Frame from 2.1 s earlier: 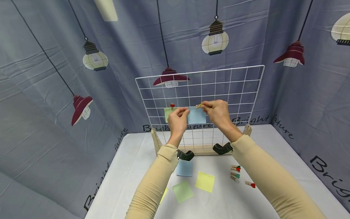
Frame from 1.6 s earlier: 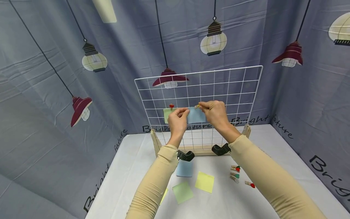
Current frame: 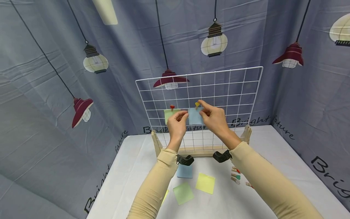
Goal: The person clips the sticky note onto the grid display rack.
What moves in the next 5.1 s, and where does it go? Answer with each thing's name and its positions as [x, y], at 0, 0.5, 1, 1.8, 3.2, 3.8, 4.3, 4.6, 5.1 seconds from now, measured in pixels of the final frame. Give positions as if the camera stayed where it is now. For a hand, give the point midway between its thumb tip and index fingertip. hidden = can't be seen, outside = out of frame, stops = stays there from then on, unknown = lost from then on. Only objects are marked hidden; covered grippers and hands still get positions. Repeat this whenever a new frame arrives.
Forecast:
left hand: [192, 113] [189, 117] [187, 124] [181, 134] [161, 151] [162, 167] [160, 176] [160, 179] [161, 183]
right hand: [204, 106] [207, 111] [212, 118] [223, 131] [245, 146] [250, 151] [255, 155] stops

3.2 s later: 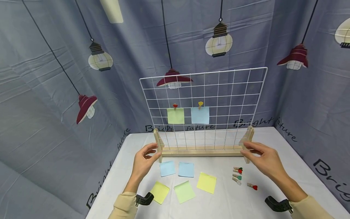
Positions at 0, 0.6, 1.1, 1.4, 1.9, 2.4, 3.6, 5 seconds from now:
yellow sticky note: [159, 192] [159, 192] [159, 192] [159, 192] [159, 192] [162, 193] [162, 178] [175, 161]
left hand: [163, 149] [164, 166] [161, 174] [161, 177] [162, 181] [163, 185] [159, 169] [170, 151]
right hand: [247, 147] [252, 152] [257, 156] [256, 156] [257, 157] [256, 158] [255, 158] [259, 173]

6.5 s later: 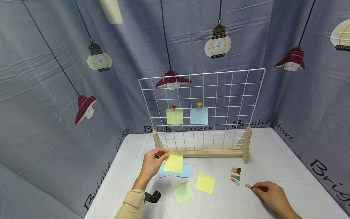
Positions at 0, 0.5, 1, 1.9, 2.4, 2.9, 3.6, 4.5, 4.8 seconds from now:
yellow sticky note: [174, 162] [178, 162] [184, 160] [193, 156] [198, 153] [205, 150] [213, 143] [219, 127] [221, 121]
wooden clip with red heart: [250, 187] [251, 180] [246, 170] [243, 153] [240, 146] [236, 140] [236, 129] [234, 114] [233, 111]
left hand: [173, 154] [178, 153] [183, 151] [193, 146] [198, 143] [204, 139] [212, 133] [218, 119] [219, 114]
right hand: [258, 188] [258, 182] [253, 172] [249, 155] [244, 144] [242, 138] [242, 128] [242, 113] [240, 110]

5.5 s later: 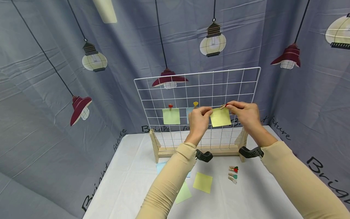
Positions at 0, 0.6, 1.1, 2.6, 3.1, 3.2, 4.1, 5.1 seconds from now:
left hand: [217, 109] [217, 108] [217, 108] [216, 112] [212, 117] [211, 118] [195, 130] [178, 142]
right hand: [231, 104] [229, 103] [228, 103] [230, 109] [229, 114] [228, 116] [228, 129] [237, 146]

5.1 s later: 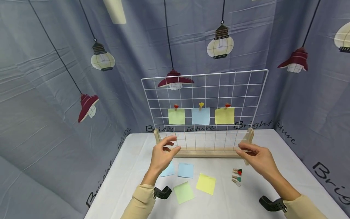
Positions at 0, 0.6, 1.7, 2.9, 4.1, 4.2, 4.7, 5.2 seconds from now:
blue sticky note: [168, 170] [168, 170] [168, 170] [167, 168] [167, 164] [167, 163] [173, 164] [175, 164]
left hand: [183, 142] [172, 149] [165, 161] [166, 165] [164, 160] [165, 160] [170, 160] [172, 159]
right hand: [242, 148] [248, 152] [249, 156] [251, 159] [248, 163] [248, 164] [247, 166] [247, 169]

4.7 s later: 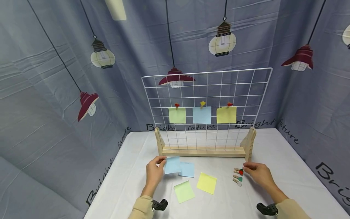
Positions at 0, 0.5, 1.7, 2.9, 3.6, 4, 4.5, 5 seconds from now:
blue sticky note: [173, 165] [175, 165] [177, 164] [179, 162] [178, 155] [175, 151] [171, 147] [170, 143]
wooden clip with dark green heart: [239, 170] [239, 170] [239, 166] [223, 155] [204, 147] [195, 145] [185, 140] [180, 137]
left hand: [170, 159] [173, 159] [175, 158] [177, 154] [176, 148] [173, 145] [170, 140] [168, 136]
right hand: [249, 166] [248, 169] [247, 166] [228, 156] [209, 146] [202, 143] [192, 139] [185, 136]

